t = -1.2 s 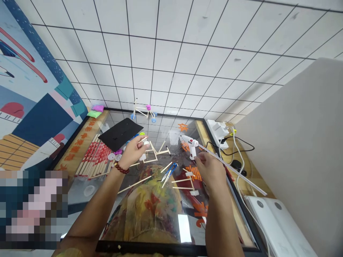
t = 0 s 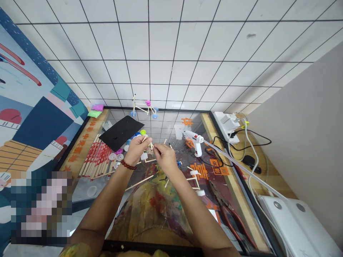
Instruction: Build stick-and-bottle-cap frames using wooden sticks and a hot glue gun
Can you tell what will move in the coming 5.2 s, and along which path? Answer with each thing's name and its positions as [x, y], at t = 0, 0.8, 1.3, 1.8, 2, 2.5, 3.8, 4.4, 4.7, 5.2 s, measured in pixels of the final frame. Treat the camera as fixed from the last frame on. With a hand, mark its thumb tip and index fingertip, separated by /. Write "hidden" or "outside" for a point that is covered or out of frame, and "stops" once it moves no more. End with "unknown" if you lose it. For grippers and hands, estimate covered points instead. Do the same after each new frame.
short wooden stick: [146, 139] [146, 140] [146, 140] [145, 139] [144, 139] [144, 140] [171, 176] [158, 187] stops
left hand: [154, 139]/[150, 144] [155, 139]/[150, 145] [154, 140]/[151, 144] [151, 135]/[151, 139] [152, 138]/[151, 142] [153, 139]/[151, 140] [146, 153]/[149, 147] [151, 146]/[153, 138] stops
right hand: [154, 148]/[151, 149] [155, 148]/[150, 148] [155, 149]/[150, 149] [154, 148]/[152, 144] [153, 148]/[150, 146] [154, 148]/[149, 148] [169, 177]/[169, 179] [163, 187]/[162, 189] [162, 187]/[162, 190] [162, 185]/[162, 187]

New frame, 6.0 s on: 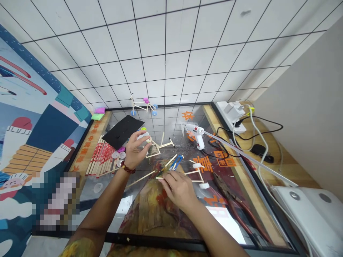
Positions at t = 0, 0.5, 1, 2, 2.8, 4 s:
stick frame with white bottle caps: [157, 146] [157, 146] [157, 146] [157, 146] [154, 146] [160, 139]
short wooden stick: [160, 178] [167, 165] [163, 160] [169, 161] [163, 168] hidden
long wooden stick: [141, 179] hidden hidden [134, 184] hidden [103, 197]
left hand: [150, 143]/[151, 137] [161, 164]/[164, 160] [156, 160]/[159, 166] [146, 180]/[139, 175] [146, 163]/[144, 147] [144, 162]/[144, 155]
right hand: [163, 179]/[163, 179] [169, 165]/[170, 168] [165, 161]/[163, 160] [172, 164]/[171, 163] [166, 170]/[166, 170] [158, 167]/[163, 152]

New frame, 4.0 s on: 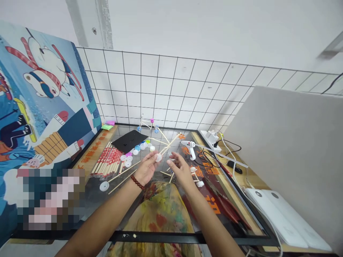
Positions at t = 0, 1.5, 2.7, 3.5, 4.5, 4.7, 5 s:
stick frame with white bottle caps: [166, 146] [159, 148] [153, 148] [158, 153] stops
short wooden stick: hidden [163, 153] [174, 156] [179, 154] [178, 154] stops
left hand: [158, 155]/[157, 152] [159, 158]/[160, 157] [153, 154]/[146, 145] [157, 160]/[151, 149] stops
right hand: [168, 160]/[170, 153] [161, 161]/[166, 150] [173, 155]/[172, 154] [179, 153]/[177, 152] [177, 154]/[175, 153] stops

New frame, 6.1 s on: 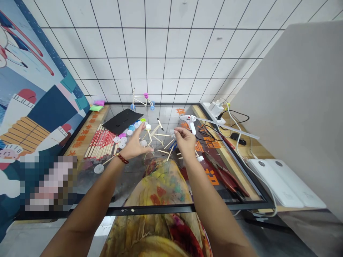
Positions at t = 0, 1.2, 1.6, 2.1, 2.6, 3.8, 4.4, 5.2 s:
stick frame with white bottle caps: [153, 134] [153, 134] [153, 134] [147, 130] [149, 131] [155, 135] [155, 133] [153, 133]
short wooden stick: [176, 131] [177, 130] [175, 131] [174, 132] [170, 134] [165, 136] [167, 135] [167, 133]
left hand: [154, 151]/[145, 122] [150, 145]/[142, 122] [155, 148]/[145, 124] [148, 140]/[142, 127] [149, 141]/[144, 128] [153, 146]/[150, 130] [151, 144]/[147, 128] [152, 144]/[147, 128]
right hand: [175, 131]/[174, 129] [176, 131]/[175, 129] [174, 132]/[173, 130] [173, 132]/[172, 130] [169, 134]/[167, 132] [163, 134]/[161, 137] [166, 132]/[167, 130] [171, 134]/[170, 140]

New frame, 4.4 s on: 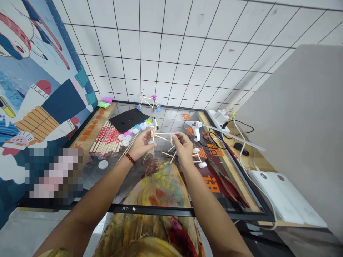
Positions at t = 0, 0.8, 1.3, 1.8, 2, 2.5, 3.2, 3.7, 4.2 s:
stick frame with white bottle caps: [161, 135] [160, 134] [159, 132] [157, 131] [157, 131] [157, 131] [160, 137] [153, 132] [153, 133]
short wooden stick: [173, 138] [173, 136] [173, 134] [169, 136] [169, 135] [170, 135] [170, 140] [172, 145] [171, 143]
left hand: [157, 145]/[154, 129] [157, 145]/[153, 129] [155, 142]/[152, 126] [154, 140]/[149, 126] [155, 141]/[150, 126] [155, 141]/[149, 126] [156, 142]/[156, 130] [149, 134]/[150, 133] [146, 134]/[149, 133]
right hand: [173, 135]/[173, 133] [177, 137]/[176, 143] [173, 136]/[172, 134] [169, 141]/[168, 135] [168, 140]/[168, 135] [168, 139]/[169, 135] [171, 136]/[170, 135] [170, 145]/[170, 146] [171, 145]/[170, 146]

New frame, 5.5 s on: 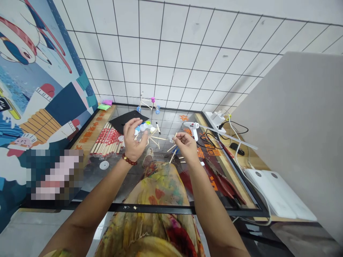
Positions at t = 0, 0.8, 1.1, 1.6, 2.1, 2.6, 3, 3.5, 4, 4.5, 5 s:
white hot glue gun: [193, 128] [193, 127] [195, 124] [212, 133] [214, 136] [213, 136] [219, 136] [214, 136] [214, 136] [215, 138] [215, 139]
short wooden stick: [175, 136] [191, 145] [197, 135] [188, 132] [187, 128] [186, 129] [195, 140] [190, 127] stops
left hand: [146, 132]/[143, 123] [197, 143]/[196, 146] [203, 135]/[202, 138] [191, 133]/[190, 133] [186, 131]/[188, 130] [189, 131]/[187, 131] [200, 137]/[198, 141] [194, 127]/[189, 132] stops
right hand: [173, 137]/[175, 136] [193, 132]/[197, 132] [191, 125]/[191, 128] [205, 137]/[202, 136] [208, 142]/[206, 142] [208, 142]/[207, 142] [212, 142]/[210, 142] [209, 142]/[206, 142] [208, 143]/[207, 142] stops

